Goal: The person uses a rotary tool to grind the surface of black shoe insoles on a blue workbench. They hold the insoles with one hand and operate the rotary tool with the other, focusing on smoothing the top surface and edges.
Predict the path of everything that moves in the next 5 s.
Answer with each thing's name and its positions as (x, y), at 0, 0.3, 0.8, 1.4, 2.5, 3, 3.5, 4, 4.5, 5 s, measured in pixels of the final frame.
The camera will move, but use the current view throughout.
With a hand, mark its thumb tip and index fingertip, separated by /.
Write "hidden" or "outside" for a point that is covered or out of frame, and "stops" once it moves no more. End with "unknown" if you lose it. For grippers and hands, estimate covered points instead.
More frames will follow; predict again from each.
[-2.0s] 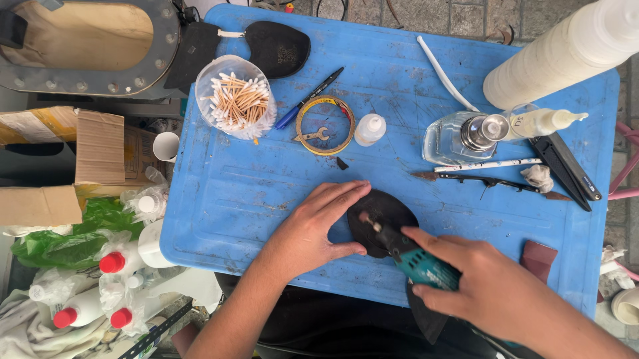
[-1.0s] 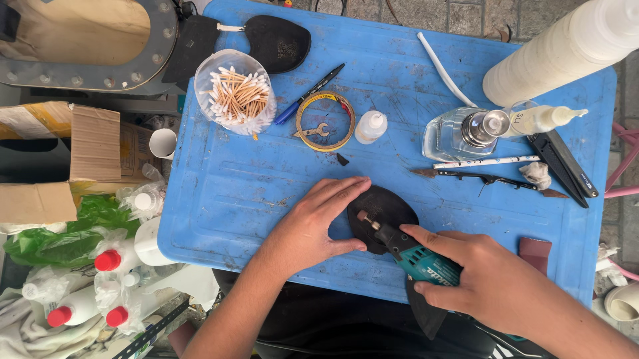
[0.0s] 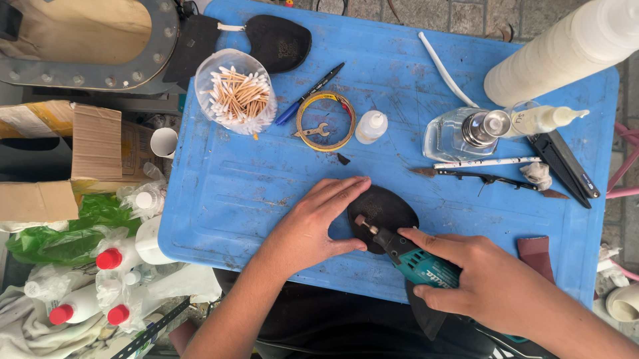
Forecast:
teal and black rotary tool: (426, 269) (425, 263) (428, 279) (418, 262) (431, 257) (438, 259) (460, 275) (474, 294) (462, 285) (445, 288)
right hand: (423, 299)/(399, 230) (417, 292)/(402, 227) (419, 305)/(400, 236) (411, 291)/(394, 224) (411, 278)/(398, 212) (422, 283)/(408, 218) (447, 303)/(441, 239) (453, 321)/(443, 251) (454, 321)/(447, 261) (431, 317)/(417, 243)

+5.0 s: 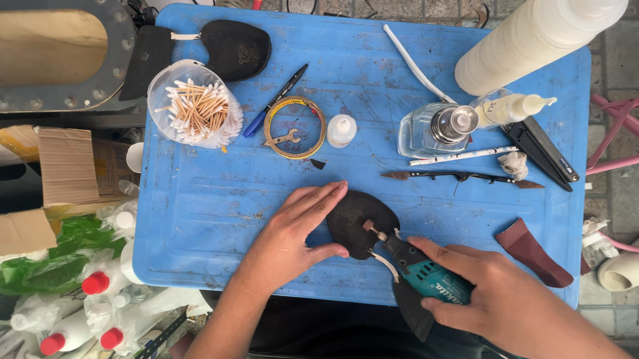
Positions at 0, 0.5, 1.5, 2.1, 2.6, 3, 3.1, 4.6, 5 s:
teal and black rotary tool: (435, 281) (432, 287) (466, 272) (478, 270) (480, 273) (478, 277) (477, 279) (469, 273) (461, 275)
black two-piece insole with white straps: (372, 241) (373, 238) (375, 238) (387, 257) (355, 252) (358, 251) (355, 250) (324, 231) (326, 228)
left hand: (348, 258)/(345, 184) (348, 259)/(345, 184) (342, 241)/(334, 196) (372, 243)/(345, 230) (344, 200)/(344, 189) (352, 204)/(347, 195) (353, 196)/(348, 195) (302, 263)/(289, 242) (313, 243)/(315, 211)
right hand: (423, 312)/(405, 238) (423, 315)/(405, 245) (478, 285)/(437, 225) (491, 291)/(446, 225) (494, 295)/(447, 230) (493, 298)/(445, 232) (494, 299)/(447, 234) (479, 290)/(437, 228) (465, 284)/(431, 228)

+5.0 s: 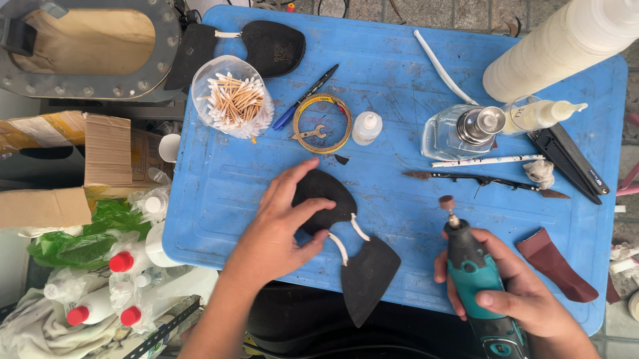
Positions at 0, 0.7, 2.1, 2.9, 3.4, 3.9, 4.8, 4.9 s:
teal and black rotary tool: (476, 284) (449, 269) (448, 263) (444, 261) (472, 276) (451, 302) (460, 314) (456, 301)
black two-piece insole with white straps: (341, 225) (372, 238) (370, 237) (366, 237) (353, 228) stops
left hand: (328, 239)/(333, 208) (364, 252)/(351, 189) (365, 249)/(349, 183) (330, 206)/(315, 185) (361, 286)/(366, 226) (359, 289)/(376, 219) stops
right hand: (481, 294)/(447, 235) (426, 287)/(419, 238) (426, 285)/(417, 222) (431, 287)/(411, 217) (459, 302)/(445, 232) (432, 328)/(406, 254) (447, 341)/(421, 271) (439, 327)/(420, 255)

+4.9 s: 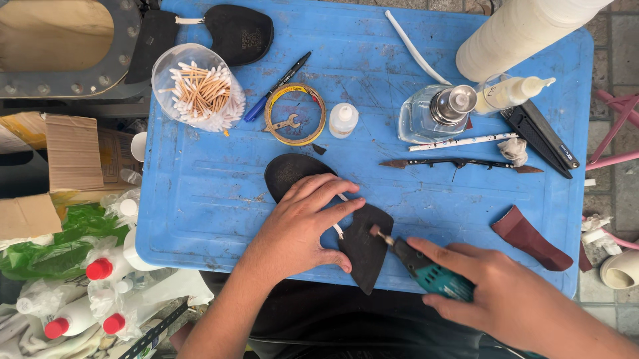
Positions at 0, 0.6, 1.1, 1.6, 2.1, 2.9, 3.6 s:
teal and black rotary tool: (441, 281) (439, 284) (428, 285) (430, 287) (429, 295) (392, 227) (301, 216)
black two-piece insole with white straps: (337, 219) (338, 219) (337, 219) (337, 220) (338, 219) (319, 209) (319, 209)
left hand: (346, 278)/(362, 205) (347, 278)/(361, 203) (349, 275)/(363, 202) (348, 275)/(362, 202) (333, 231)/(357, 199) (385, 326)/(350, 240) (286, 292)/(283, 226)
right hand: (426, 307)/(405, 239) (423, 309)/(401, 244) (419, 306)/(396, 241) (420, 314)/(394, 249) (415, 323)/(393, 257) (381, 244)/(389, 171) (299, 213)/(298, 161)

